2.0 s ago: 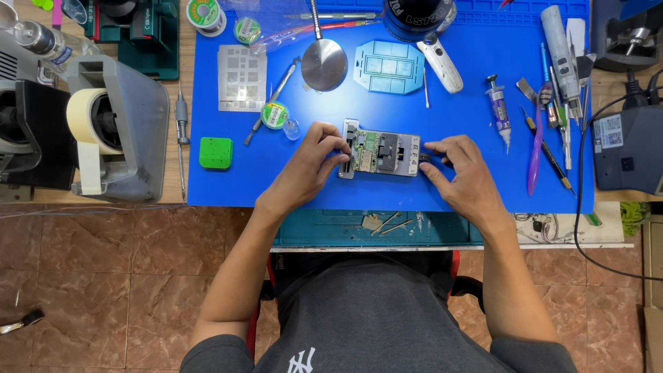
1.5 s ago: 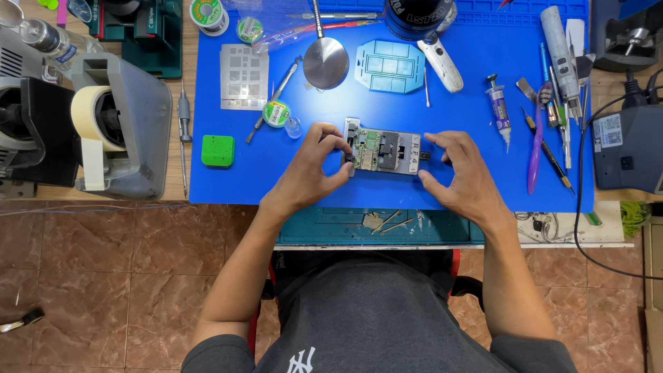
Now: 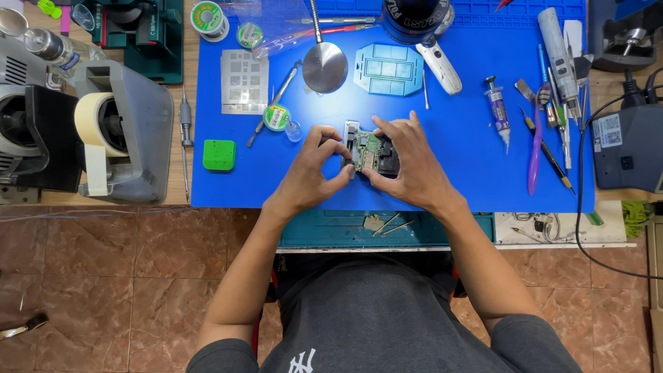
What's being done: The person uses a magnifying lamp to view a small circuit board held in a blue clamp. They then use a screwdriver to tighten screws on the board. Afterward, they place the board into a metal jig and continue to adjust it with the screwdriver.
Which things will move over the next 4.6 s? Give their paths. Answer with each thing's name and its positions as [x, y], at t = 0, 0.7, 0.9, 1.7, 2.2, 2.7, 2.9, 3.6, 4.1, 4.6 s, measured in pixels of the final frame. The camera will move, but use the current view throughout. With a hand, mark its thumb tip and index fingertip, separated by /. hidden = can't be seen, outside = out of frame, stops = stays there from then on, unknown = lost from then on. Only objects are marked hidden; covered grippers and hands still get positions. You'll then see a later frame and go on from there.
left hand: [351, 167]/[349, 158] [345, 168]/[345, 157] [345, 167]/[347, 157] [352, 173]/[351, 123] [360, 177]/[360, 108] [360, 175]/[357, 105] [359, 173]/[353, 107] [359, 171]/[354, 113] [360, 169]/[354, 115] [365, 172]/[356, 111]
right hand: [366, 171]/[371, 118] [365, 167]/[371, 116] [365, 168]/[371, 116] [363, 169]/[368, 119] [365, 168]/[370, 116] [364, 172]/[370, 117] [421, 142]/[420, 123] [427, 158]/[429, 141] [426, 161]/[426, 149] [425, 161]/[426, 150]

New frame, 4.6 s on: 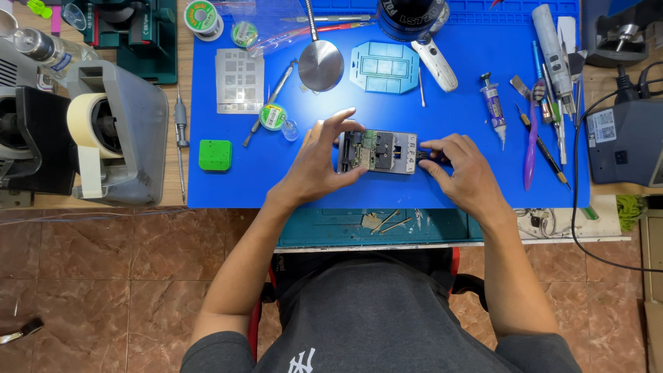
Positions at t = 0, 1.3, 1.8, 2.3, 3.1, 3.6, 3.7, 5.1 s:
purple flux syringe: [494, 107] [494, 107] [494, 107] [494, 107] [494, 107] [494, 107] [494, 107] [423, 106]
left hand: [362, 171]/[352, 110] [361, 185]/[344, 106] [333, 176]/[328, 144] [321, 157]/[322, 173] [300, 154]/[309, 172] [264, 156]/[279, 187] [264, 155]/[279, 186] [285, 155]/[288, 186]
right hand: [421, 160]/[423, 148] [425, 155]/[425, 151] [426, 151]/[426, 149] [427, 153]/[426, 149] [426, 155]/[425, 150] [515, 119]/[516, 104] [538, 108]/[544, 91] [434, 76]/[420, 118]

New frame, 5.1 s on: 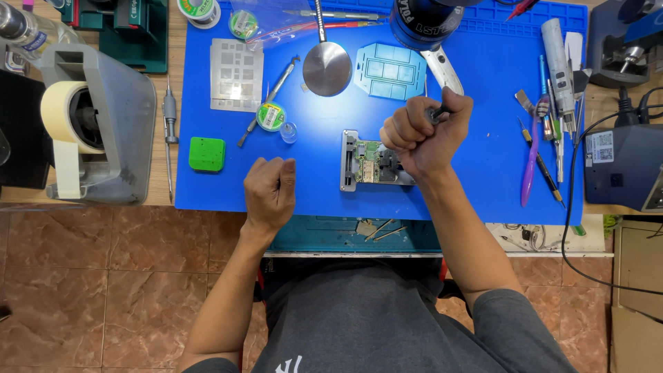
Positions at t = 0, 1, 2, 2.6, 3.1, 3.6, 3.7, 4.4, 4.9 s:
purple flux syringe: [433, 116] [428, 122] [424, 125] [424, 123] [425, 122] [427, 123] [427, 124] [424, 130] [421, 130]
right hand: [450, 89]/[431, 131] [441, 97]/[427, 137] [438, 101]/[424, 139] [439, 95]/[423, 136] [439, 96]/[423, 137] [441, 98]/[427, 139] [440, 96]/[426, 140] [437, 107]/[424, 146] [433, 106]/[421, 145]

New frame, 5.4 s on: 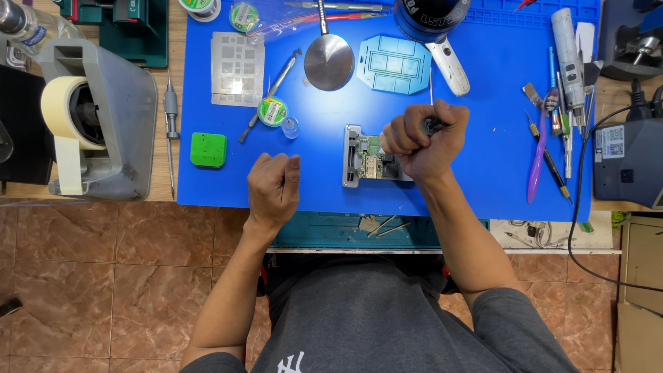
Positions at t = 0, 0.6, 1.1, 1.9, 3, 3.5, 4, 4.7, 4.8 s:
purple flux syringe: [430, 125] [501, 130] [471, 133] [488, 137] stops
metal tweezers: hidden hidden hidden hidden hidden hidden hidden [483, 136] [460, 127]
left hand: [293, 157]/[292, 188] [298, 160]/[288, 187] [295, 134]/[276, 120] [275, 162]/[317, 192] [311, 149]/[313, 138] [311, 167]/[317, 160] [310, 171]/[307, 179] [318, 159]/[322, 152] [311, 156]/[318, 151]
right hand: [442, 101]/[428, 141] [581, 104]/[517, 143] [446, 130]/[467, 130] [437, 169]/[431, 175] [580, 86]/[581, 88] [594, 92]/[579, 103] [585, 89]/[576, 100] [495, 182]/[476, 130] [454, 143]/[453, 119]

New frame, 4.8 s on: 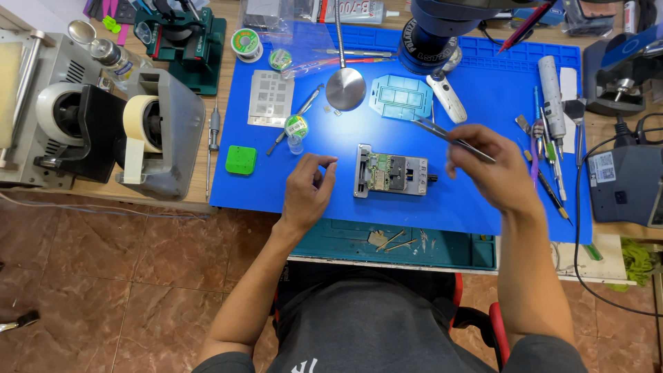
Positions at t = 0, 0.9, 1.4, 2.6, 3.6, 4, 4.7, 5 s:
metal tweezers: [455, 141] [390, 88] [385, 74] [383, 73] [385, 67] [382, 67] stops
right hand: [451, 154]/[449, 135] [376, 84]/[371, 87] [371, 77]/[370, 75] [369, 77]/[365, 78] [370, 71]/[368, 71] [369, 69]/[366, 69] stops

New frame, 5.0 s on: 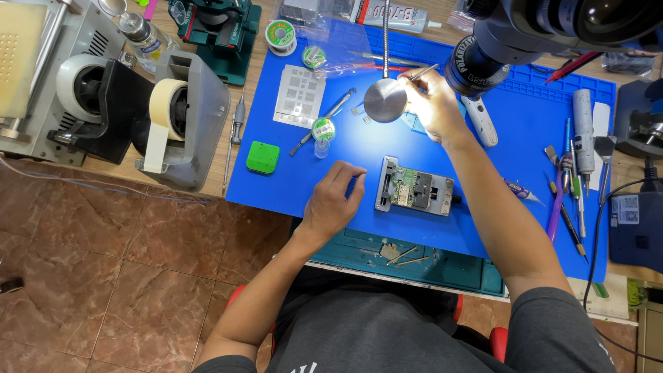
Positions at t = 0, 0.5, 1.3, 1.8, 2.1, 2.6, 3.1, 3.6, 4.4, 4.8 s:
metal tweezers: [417, 76] [422, 80] [487, 129] [473, 130] [448, 124] [444, 128] [420, 141] [428, 150] [446, 148] [445, 143]
light blue octagonal plate: [416, 122] [416, 122] [416, 122] [416, 122] [426, 111] [414, 140] [411, 136] [407, 137] [412, 141] [411, 133]
tiny square chip: [367, 120] [367, 120] hidden hidden hidden [391, 137] [401, 139] [408, 143] [418, 149] [418, 149]
left hand: [362, 177]/[365, 175] [362, 178]/[365, 172] [367, 129]/[368, 114] [368, 121]/[362, 100] [378, 133]/[365, 122] [392, 134]/[379, 131] [402, 135]/[397, 134] [376, 144]/[373, 129] [389, 151]/[365, 167] [385, 148]/[385, 142]
right hand: [405, 79]/[402, 76] [409, 82]/[408, 82] [493, 121]/[489, 121] [465, 127]/[468, 125] [435, 138]/[442, 98] [418, 143]/[430, 110] [409, 145]/[411, 134] [422, 159]/[423, 156] [433, 166]/[439, 133] [435, 157]/[437, 138]

